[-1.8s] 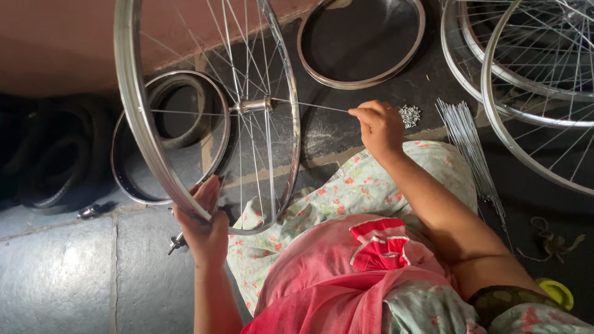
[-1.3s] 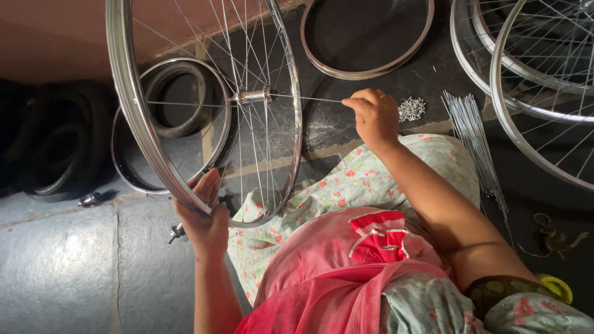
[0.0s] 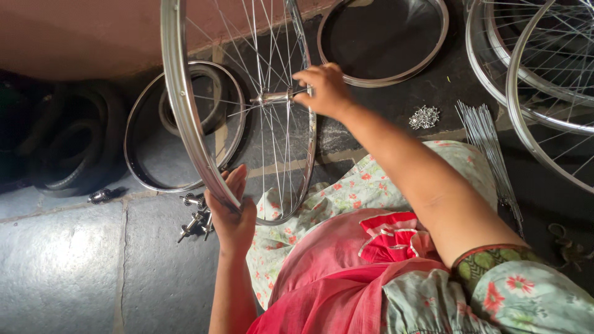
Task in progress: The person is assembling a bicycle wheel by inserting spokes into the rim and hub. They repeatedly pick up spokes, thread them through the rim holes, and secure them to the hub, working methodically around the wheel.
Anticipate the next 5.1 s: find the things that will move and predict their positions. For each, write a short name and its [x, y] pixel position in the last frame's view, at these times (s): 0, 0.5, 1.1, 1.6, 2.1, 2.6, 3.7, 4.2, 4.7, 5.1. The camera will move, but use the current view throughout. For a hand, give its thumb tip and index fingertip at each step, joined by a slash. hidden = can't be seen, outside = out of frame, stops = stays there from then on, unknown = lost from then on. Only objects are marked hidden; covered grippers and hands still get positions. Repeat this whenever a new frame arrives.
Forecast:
partly laced silver bicycle wheel: [258, 96] [261, 98] [262, 100] [253, 101] [246, 105] [258, 106] [269, 115] [270, 104] [261, 104] [242, 114]
thin steel spoke: [262, 100] [234, 112] [222, 125] [193, 112] [214, 110] hidden hidden hidden hidden hidden
left hand: [246, 202]/[224, 175] [228, 128]/[231, 128] [196, 124]/[201, 117] [188, 108]/[174, 115] [198, 104]/[194, 99] [215, 169]/[220, 161] [275, 208]/[262, 189] [273, 202]/[263, 184] [270, 198]/[259, 182] [261, 195]/[249, 172]
right hand: [297, 98]/[296, 84] [281, 104]/[287, 85] [283, 110]/[289, 91] [278, 107]/[282, 87] [277, 109]/[280, 89] [284, 110]/[288, 88] [291, 117]/[282, 114] [266, 144]/[264, 138] [244, 192]/[262, 165] [268, 159]/[253, 152]

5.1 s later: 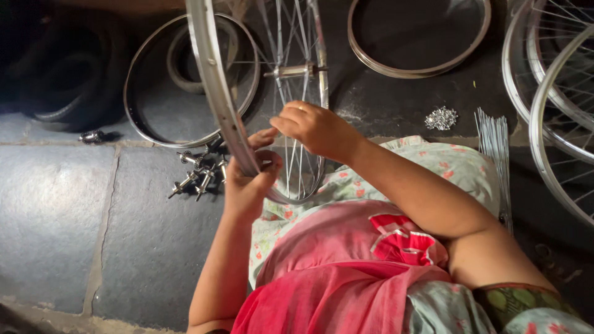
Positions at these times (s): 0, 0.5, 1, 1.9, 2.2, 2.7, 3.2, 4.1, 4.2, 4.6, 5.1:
partly laced silver bicycle wheel: [274, 76] [270, 70] [278, 58] [312, 49] [332, 47] [333, 41] [305, 50] [302, 46] [304, 46] [302, 50] [306, 46]
left hand: [277, 169]/[269, 141] [260, 172]/[249, 167] [248, 164]/[234, 157] [253, 142]/[249, 126] [262, 65]/[268, 29] [292, 45]/outside [214, 30]/outside [219, 49]/[227, 17] [227, 56]/[237, 17] [243, 71]/[235, 51] [257, 96]/[253, 54]
right hand: [290, 131]/[276, 121] [335, 118]/[326, 99] [430, 109]/[431, 102] [423, 120]/[423, 115] [424, 122]/[423, 116] [344, 45]/[349, 21] [346, 25]/[341, 27] [317, 50]/[311, 44] [319, 52]/[309, 45] [314, 51]/[310, 47] [302, 63]/[300, 39]

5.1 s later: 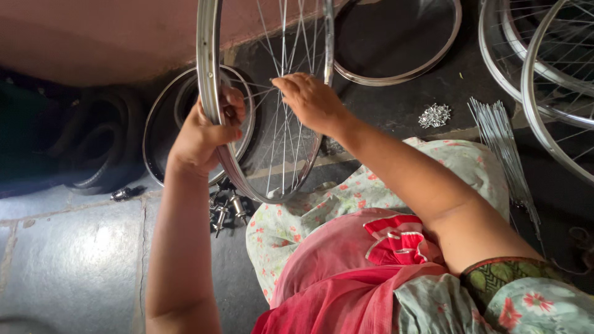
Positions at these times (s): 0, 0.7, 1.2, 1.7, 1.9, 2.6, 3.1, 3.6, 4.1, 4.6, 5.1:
partly laced silver bicycle wheel: [278, 85] [279, 95] [260, 89] [256, 97] [257, 102] [261, 122] [267, 127] [268, 126] [277, 121] [290, 110] [300, 106]
left hand: [241, 139]/[230, 105] [259, 160]/[250, 153] [218, 163]/[208, 161] [210, 167]/[204, 151] [211, 173]/[206, 145] [233, 183]/[220, 168] [244, 192]/[236, 157] [247, 198]/[245, 156] [280, 186]/[274, 165] [337, 133]/[316, 111] [342, 152]/[345, 148]
right hand: [282, 98]/[276, 79] [450, 114]/[445, 108] [432, 116]/[426, 115] [433, 106]/[432, 105] [433, 104]/[430, 103] [380, 121]/[376, 117] [276, 144]/[279, 144] [279, 144]/[272, 141] [294, 136]/[294, 124] [354, 192]/[350, 183] [381, 190]/[368, 186]

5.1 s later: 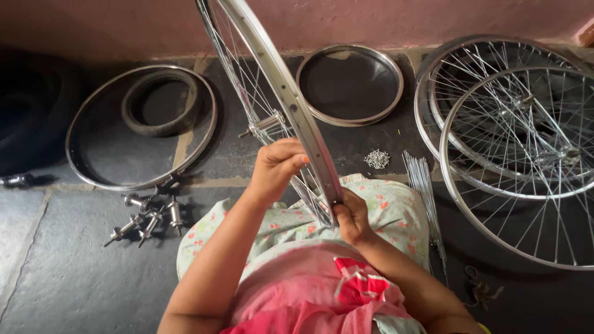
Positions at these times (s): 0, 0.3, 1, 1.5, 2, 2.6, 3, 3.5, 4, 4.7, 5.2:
partly laced silver bicycle wheel: [277, 109] [289, 123] [289, 119] [284, 132] [285, 128] [283, 130] [282, 127] [282, 126] [284, 127] [284, 124] [293, 114]
small silver spoke nipple: hidden hidden hidden hidden [356, 181] [331, 167] [329, 166] [329, 166] [329, 167] hidden hidden
left hand: [311, 160]/[314, 158] [330, 181]/[329, 175] [323, 167]/[326, 168] [319, 167]/[321, 165] [320, 168]/[323, 167] [321, 169]/[323, 167] [322, 167]/[325, 164] [323, 166]/[325, 165] [324, 168]/[326, 165] [325, 166]/[327, 162] [327, 164]/[333, 159]
right hand: [338, 206]/[325, 201] [341, 214]/[334, 215] [353, 212]/[332, 199] [364, 212]/[364, 206] [362, 183]/[361, 175] [334, 172]/[328, 165] [331, 169]/[329, 164] [334, 171]/[328, 165] [333, 171]/[330, 168] [340, 181]/[331, 169] [338, 168]/[339, 161]

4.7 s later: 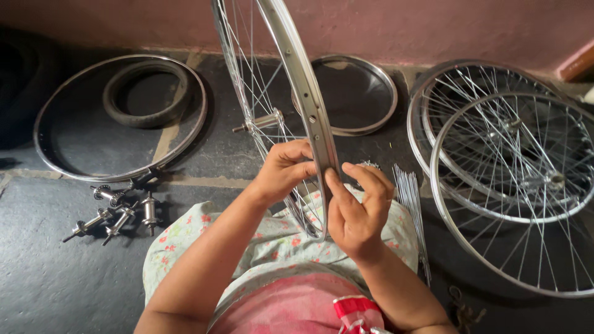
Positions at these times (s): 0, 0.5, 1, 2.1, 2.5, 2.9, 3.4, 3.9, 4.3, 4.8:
partly laced silver bicycle wheel: [277, 113] [288, 102] [294, 107] [261, 122] [260, 124] [251, 118] [233, 133] [257, 138] [268, 141] [257, 135]
left hand: [320, 170]/[323, 165] [323, 166]/[330, 163] [321, 161]/[329, 161] [320, 208]/[311, 171] [306, 217]/[295, 179] [287, 212]/[266, 184] [202, 228]/[197, 198] [191, 241]/[189, 209] [200, 242]/[195, 217] [191, 242]/[181, 218]
right hand: [338, 188]/[329, 171] [337, 171]/[339, 162] [334, 164]/[340, 157] [324, 193]/[315, 188] [299, 205]/[296, 197] [258, 216]/[252, 204] [295, 187]/[297, 176] [286, 170]/[283, 156] [279, 168]/[276, 166] [301, 128]/[301, 126]

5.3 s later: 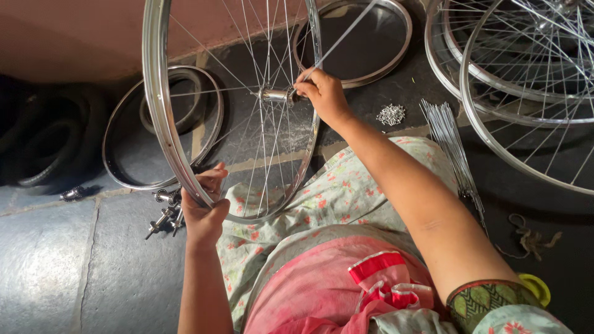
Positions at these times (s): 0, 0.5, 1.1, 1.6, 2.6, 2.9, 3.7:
partly laced silver bicycle wheel: [252, 96] [262, 84] [270, 62] [262, 66] [253, 73] [254, 69] [257, 68]
thin steel spoke: hidden hidden hidden hidden [404, 41] [341, 59] [340, 59]
left hand: [226, 203]/[210, 184] [230, 191]/[216, 171] [228, 156]/[212, 128] [220, 161]/[204, 131] [206, 166]/[181, 132] [210, 159]/[184, 126] [213, 155]/[186, 123]
right hand: [298, 84]/[299, 83] [309, 106]/[307, 103] [361, 65]/[356, 67] [447, 133]/[456, 133] [447, 77]/[440, 69] [383, 61]/[372, 57] [385, 63]/[374, 61]

